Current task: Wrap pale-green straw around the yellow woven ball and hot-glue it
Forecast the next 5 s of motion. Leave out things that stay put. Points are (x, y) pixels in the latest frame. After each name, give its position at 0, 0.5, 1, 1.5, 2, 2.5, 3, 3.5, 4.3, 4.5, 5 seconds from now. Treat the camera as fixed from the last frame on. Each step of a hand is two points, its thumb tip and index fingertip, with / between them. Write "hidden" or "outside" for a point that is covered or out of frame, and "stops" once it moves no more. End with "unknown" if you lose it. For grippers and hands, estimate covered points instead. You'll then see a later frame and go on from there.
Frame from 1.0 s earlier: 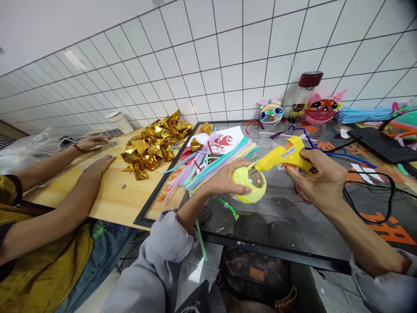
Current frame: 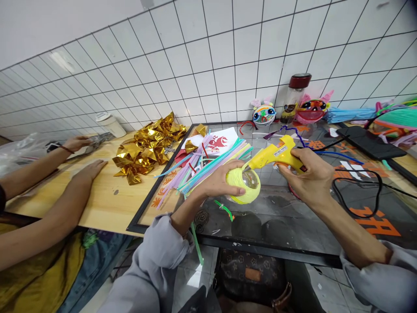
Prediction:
yellow hot glue gun: (278, 154) (277, 154) (280, 153) (277, 154) (280, 153) (280, 153) (277, 157) (277, 153) (291, 156) (293, 156) (291, 162)
pale-green fuzzy straw: (246, 165) (246, 166) (246, 165) (246, 165) (246, 165) (247, 165) (250, 164) (245, 167) (255, 162) stops

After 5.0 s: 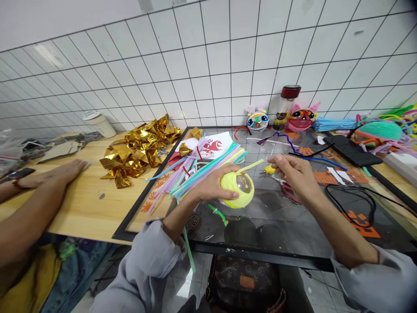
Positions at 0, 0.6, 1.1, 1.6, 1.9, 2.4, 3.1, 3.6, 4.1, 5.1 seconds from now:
pale-green fuzzy straw: (251, 166) (244, 173) (242, 177) (240, 181) (239, 182) (240, 182) stops
left hand: (240, 198)/(244, 175) (241, 200)/(246, 176) (240, 202)/(246, 178) (240, 203)/(245, 177) (240, 203)/(246, 177) (240, 203)/(243, 175) (241, 199)/(242, 179) (241, 198)/(243, 178) (241, 198)/(243, 178) (242, 182)/(243, 178)
right hand: (272, 155)/(267, 163) (251, 171)/(250, 174) (254, 178)/(243, 183) (249, 182)/(241, 187) (249, 183)/(240, 188) (246, 185)/(239, 187) (245, 187)/(238, 186) (252, 187)/(245, 189) (248, 189)/(242, 193) (248, 188)/(243, 194)

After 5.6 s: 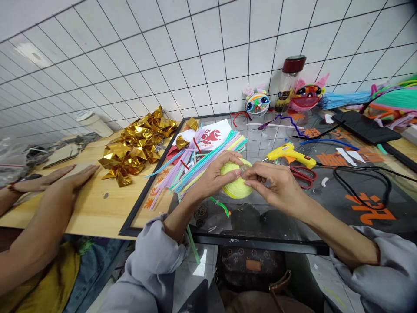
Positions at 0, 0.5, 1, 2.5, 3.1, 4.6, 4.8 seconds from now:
left hand: (243, 173)/(241, 169) (241, 172)/(240, 168) (239, 171)/(240, 167) (235, 167)/(237, 166) stops
right hand: (246, 180)/(244, 182) (245, 181)/(245, 187) (248, 181)/(241, 185) (250, 185)/(238, 186) (249, 185)/(237, 186) (236, 178)/(235, 163) (235, 182)/(236, 165)

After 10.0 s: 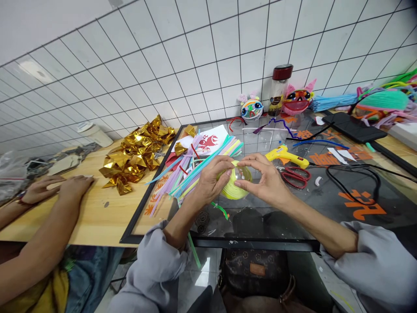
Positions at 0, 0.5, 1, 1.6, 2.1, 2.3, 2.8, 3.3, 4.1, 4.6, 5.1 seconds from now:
left hand: (231, 171)/(236, 171) (236, 170)/(231, 171) (232, 169)/(228, 169) (232, 169)/(229, 169) (233, 170)/(229, 170) (232, 170)/(229, 170) (232, 169)/(229, 170) (232, 169)/(228, 169) (231, 166)/(228, 168) (238, 194)/(234, 166) (242, 198)/(236, 164)
right hand: (235, 181)/(234, 167) (233, 182)/(233, 168) (239, 184)/(246, 187) (239, 185)/(246, 190) (244, 179)/(246, 182) (247, 179)/(244, 184) (249, 180)/(241, 185) (247, 184)/(241, 187) (244, 186)/(243, 192) stops

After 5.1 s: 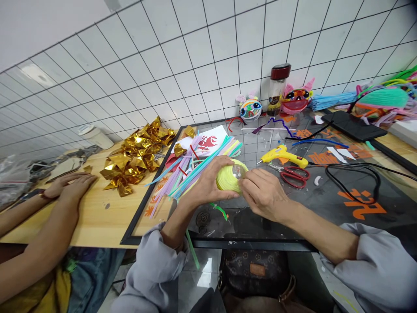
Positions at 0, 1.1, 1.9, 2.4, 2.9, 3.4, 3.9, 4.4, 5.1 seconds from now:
yellow hot glue gun: (282, 155) (282, 155) (282, 155) (280, 153) (281, 151) (273, 139) (263, 150) stops
pale-green fuzzy straw: (238, 179) (237, 172) (235, 163) (231, 158) (230, 157) (231, 155) (230, 159) (230, 161) (233, 164)
left hand: (241, 198)/(235, 165) (243, 192)/(239, 166) (242, 188)/(233, 161) (234, 178)/(224, 159) (234, 179)/(226, 160) (235, 176)/(229, 157) (236, 179)/(230, 159) (236, 183)/(232, 161) (234, 187)/(233, 163)
right hand: (241, 187)/(240, 192) (242, 174)/(240, 174) (242, 160)/(241, 164) (279, 154)/(290, 155) (280, 158)/(286, 155) (267, 150)/(279, 148) (260, 158)/(269, 158) (260, 158)/(270, 161) (260, 160)/(274, 162)

